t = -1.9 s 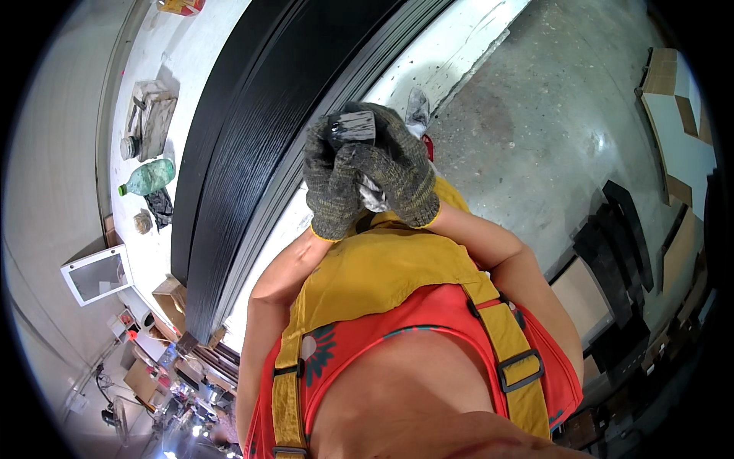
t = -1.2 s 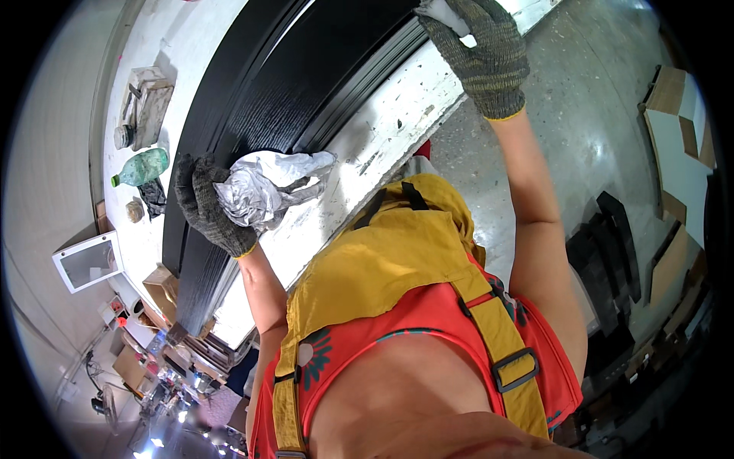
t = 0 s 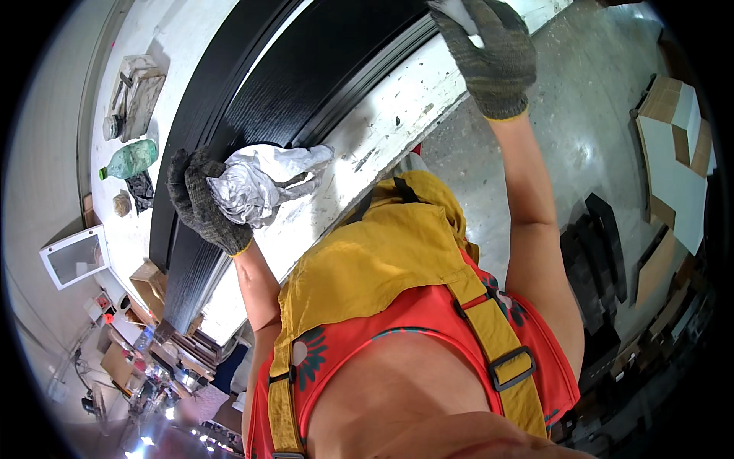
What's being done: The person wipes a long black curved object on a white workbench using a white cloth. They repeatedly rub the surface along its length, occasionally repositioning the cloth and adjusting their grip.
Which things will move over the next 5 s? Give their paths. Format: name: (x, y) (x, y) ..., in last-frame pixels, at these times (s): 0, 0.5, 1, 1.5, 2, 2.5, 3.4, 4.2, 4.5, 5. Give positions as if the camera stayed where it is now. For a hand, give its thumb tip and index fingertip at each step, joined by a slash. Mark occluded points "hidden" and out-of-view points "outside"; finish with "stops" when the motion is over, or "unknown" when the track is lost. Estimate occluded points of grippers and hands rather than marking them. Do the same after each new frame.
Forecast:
crumpled white cloth: (262, 182) (259, 182) (259, 184) (255, 187) (257, 170) (270, 168) (269, 168) (278, 157) (335, 96) outside
small gray and black sanding block: (454, 14) (456, 10) (449, 13) (486, 30) (456, 21) (435, 23) (466, 21) (510, 91) (511, 100) (516, 114)
long black wood-grain plank: (292, 92) (289, 94) (287, 96) (284, 91) (295, 79) (301, 81) (302, 81) (311, 56) stops
left hand: (194, 174)/(185, 155) (195, 177)/(189, 157) (199, 175)/(193, 156) (202, 178)/(187, 161) (240, 170)/(193, 132) (277, 171)/(238, 136) (278, 175)/(239, 137) (257, 162)/(228, 111) (344, 102)/(351, 27) outside
right hand: (441, 15)/outside (440, 14)/outside (435, 16)/outside (480, 38)/(498, 23) (443, 29)/(464, 6) (430, 26)/outside (449, 27)/outside (501, 97)/(515, 79) (506, 107)/(518, 93) (514, 118)/(523, 106)

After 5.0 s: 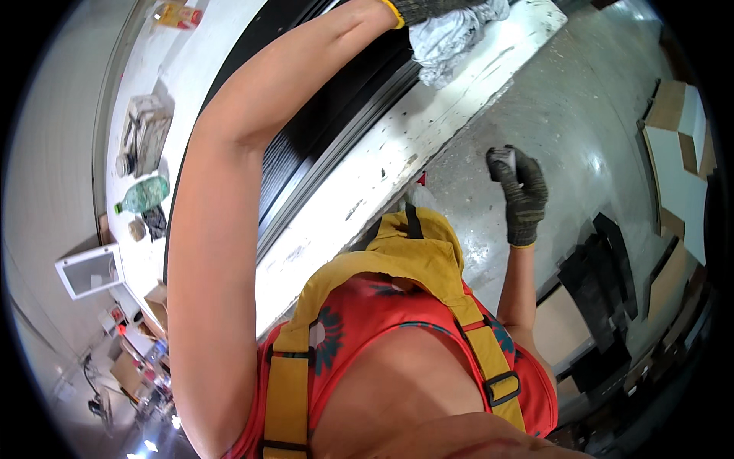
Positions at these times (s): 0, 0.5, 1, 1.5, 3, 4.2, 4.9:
crumpled white cloth: (447, 37) (355, 122) (254, 231) (265, 253) (344, 244) (391, 237) (301, 254)
small gray and black sanding block: (502, 160) (492, 108) (473, 50) outside (386, 206) (431, 219) (309, 222)
long black wood-grain plank: (315, 124) (315, 124) (297, 139) (300, 158) (301, 153) (289, 151) (289, 131)
left hand: outside (365, 88)/(368, 32) (267, 236)/(235, 181) (272, 255)/(253, 215) (308, 282)/(244, 212) (239, 269)/(237, 202) (232, 262)/(225, 213)
right hand: (500, 164)/(510, 150) outside outside outside (424, 197)/(363, 182) (459, 219)/(408, 186) (319, 202)/(287, 203)

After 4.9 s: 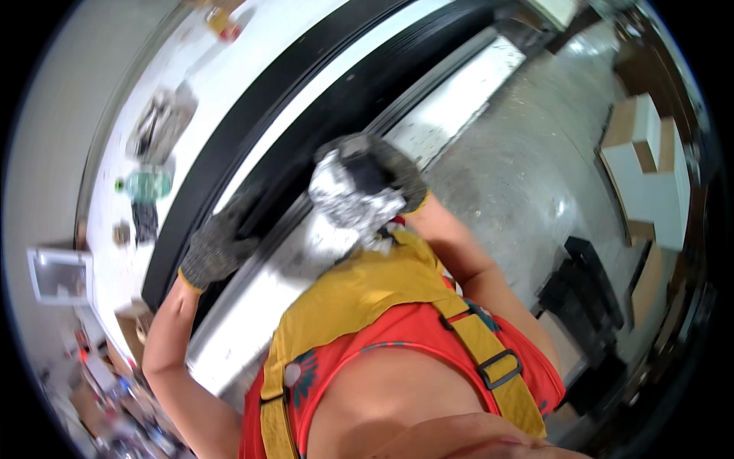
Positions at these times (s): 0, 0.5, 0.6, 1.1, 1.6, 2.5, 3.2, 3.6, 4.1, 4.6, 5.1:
crumpled white cloth: (351, 201) (382, 207) (390, 209) (390, 219) (387, 220) (394, 206) (411, 192) (415, 194) (430, 188) (428, 184) (293, 160)
small gray and black sanding block: (365, 168) (384, 166) (396, 172) (405, 183) (409, 182) (415, 163) (435, 159) (441, 165) (454, 168) (459, 156) (388, 78)
long black wood-grain plank: (310, 138) (307, 151) (306, 149) (292, 163) (300, 161) (284, 180) (309, 155) (243, 109) (267, 93) (207, 178) (207, 178)
left hand: (251, 242)/(254, 187) (271, 230)/(245, 166) (274, 231)/(246, 164) (249, 212)/(225, 162) (259, 228)/(248, 192) (258, 184)/(246, 150) (230, 237)/(230, 191) (193, 142)/(191, 131) (238, 98)/(239, 95) (279, 147)/(275, 112) (295, 170)/(257, 147)
right hand: (378, 147)/(346, 151) (397, 152)/(367, 158) (409, 154)/(376, 163) (421, 169)/(383, 171) (424, 173)/(383, 175) (412, 172)/(393, 160) (447, 151)/(419, 147) (451, 154)/(416, 149) (427, 170)/(424, 157) (463, 151)/(442, 138) (376, 70)/(349, 71)

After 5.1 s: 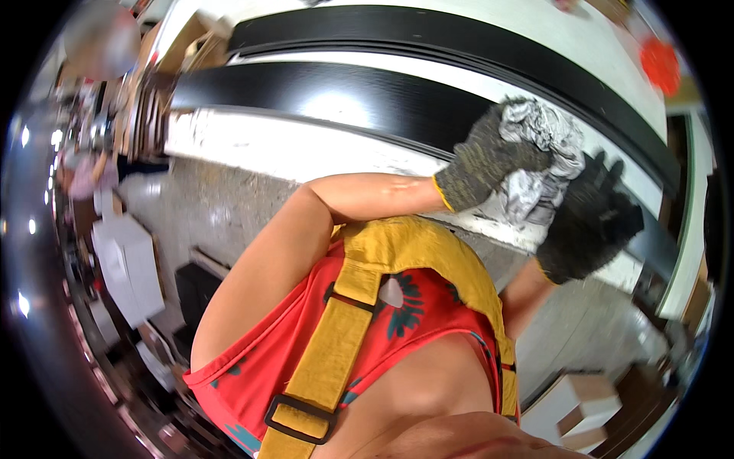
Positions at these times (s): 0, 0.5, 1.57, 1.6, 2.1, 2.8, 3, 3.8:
crumpled white cloth: (541, 155) (247, 62) (501, 101) (502, 103) (500, 78) (613, 180) (660, 242) (532, 137)
small gray and black sanding block: (625, 224) (607, 164) (577, 126) (562, 108) (389, 14) (390, 27) (389, 27) (390, 21)
left hand: (538, 165)/(531, 104) (241, 73)/(228, 52) (489, 113)/(496, 45) (486, 122)/(497, 52) (385, 17)/(393, 11) (385, 31)/(394, 25) (380, 33)/(389, 27) (381, 27)/(387, 18)
right hand: (628, 210)/(623, 185) (609, 164)/(610, 158) (597, 148)/(598, 126) (572, 131)/(579, 113) (448, 85)/(476, 57) (591, 191)/(611, 178) (656, 238)/(664, 236) (539, 167)/(552, 146)

